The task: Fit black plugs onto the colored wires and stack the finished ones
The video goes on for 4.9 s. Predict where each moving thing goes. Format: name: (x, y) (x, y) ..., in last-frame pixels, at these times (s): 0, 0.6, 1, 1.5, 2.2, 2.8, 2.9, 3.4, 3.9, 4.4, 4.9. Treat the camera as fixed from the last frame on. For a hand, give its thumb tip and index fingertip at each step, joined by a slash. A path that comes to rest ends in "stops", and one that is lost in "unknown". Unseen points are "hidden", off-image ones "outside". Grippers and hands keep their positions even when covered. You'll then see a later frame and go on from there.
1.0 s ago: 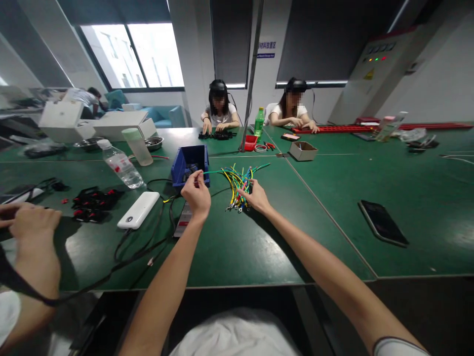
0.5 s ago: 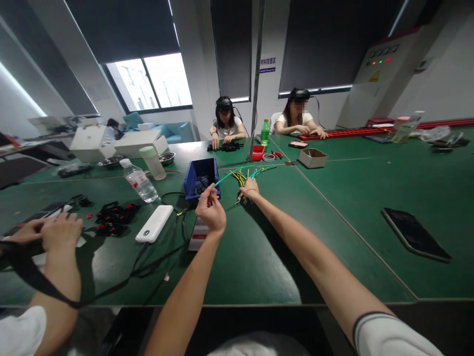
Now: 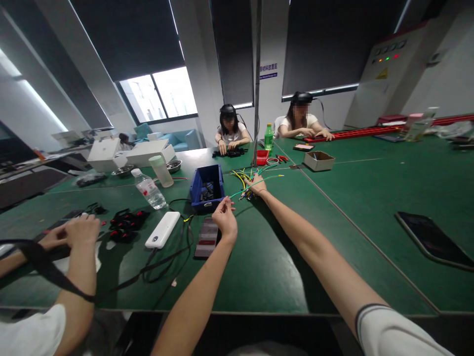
yellow-green wire: (250, 186) (275, 188) (282, 187) (280, 193) (300, 196) (296, 195) stops
black plug: hidden hidden hidden hidden hidden hidden hidden hidden hidden (213, 190) (226, 202)
left hand: (228, 198)/(229, 197) (244, 197)/(244, 196) (250, 198)/(250, 197) (249, 199)/(252, 201) (205, 179)/(207, 179) (213, 196)/(211, 192) (212, 197)/(210, 192) (210, 196)/(209, 194) (213, 197)/(211, 195) (213, 190)/(213, 190) (227, 202)/(229, 201)
right hand: (246, 181)/(252, 176) (282, 189)/(279, 188) (287, 185)/(285, 189) (284, 186)/(285, 192) (289, 194)/(288, 201) (286, 193)/(285, 201) stops

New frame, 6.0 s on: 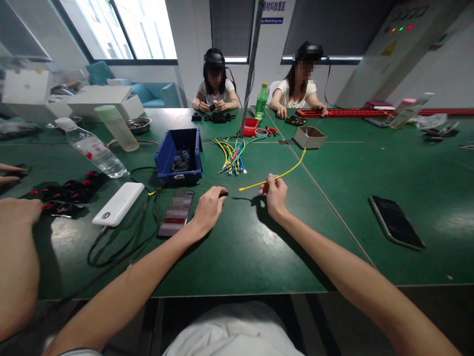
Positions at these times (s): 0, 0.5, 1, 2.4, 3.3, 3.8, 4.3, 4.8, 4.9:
right hand: (270, 175)/(268, 181) (269, 176)/(267, 182) (267, 177)/(266, 184) (265, 178)/(262, 185) stops

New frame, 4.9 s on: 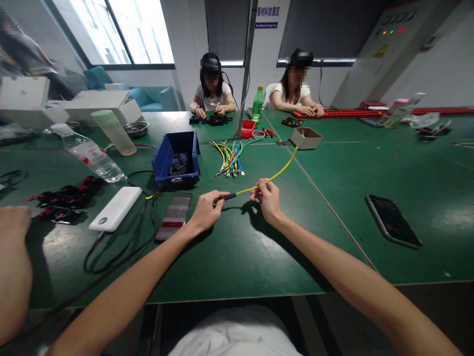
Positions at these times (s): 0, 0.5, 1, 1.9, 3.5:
yellow-green wire: (270, 179) (269, 179) (269, 180) (267, 180) (293, 156)
black plug: (230, 196) (230, 197) (231, 198) (233, 199) (292, 185)
right hand: (260, 179)/(258, 186) (259, 180)/(257, 187) (259, 180)/(257, 187) (256, 180)/(254, 181) (290, 181)/(293, 167)

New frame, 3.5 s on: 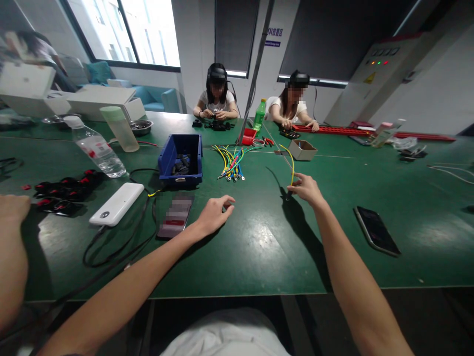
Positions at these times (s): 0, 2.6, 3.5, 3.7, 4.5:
black plug: (290, 192) (303, 197) stops
right hand: (288, 189)/(290, 176) (274, 174)/(273, 175) (233, 159)/(237, 161) stops

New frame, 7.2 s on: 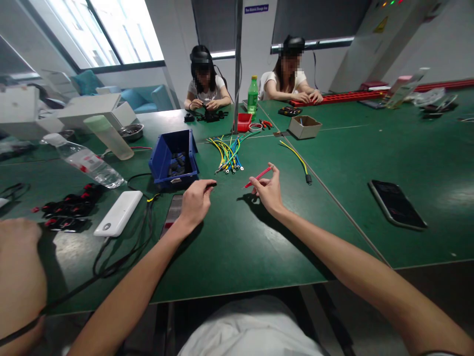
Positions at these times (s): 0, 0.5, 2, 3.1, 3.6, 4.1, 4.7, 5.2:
red wire: (259, 177) (259, 179) (249, 190) stops
black plug: (213, 185) (225, 202) (224, 203) (225, 204) (225, 204) (226, 204) (227, 201) (226, 200)
left hand: (211, 188)/(216, 184) (225, 205)/(230, 203) (227, 205)/(230, 203) stops
right hand: (251, 179)/(266, 166) (252, 179)/(262, 178) (240, 193)/(250, 190) (238, 195)/(248, 192) (238, 196)/(248, 193) (237, 196)/(247, 193) (241, 191)/(249, 190) (243, 189)/(255, 184)

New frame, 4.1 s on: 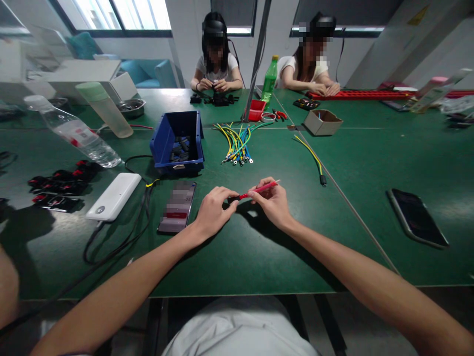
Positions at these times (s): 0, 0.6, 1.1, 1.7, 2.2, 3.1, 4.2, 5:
right hand: (249, 192)/(260, 189) (254, 187)/(261, 187) (257, 185)/(269, 181) (260, 182)/(268, 180) (261, 181)/(267, 182) (260, 181)/(267, 181) (257, 185)/(262, 183) (254, 188)/(258, 187)

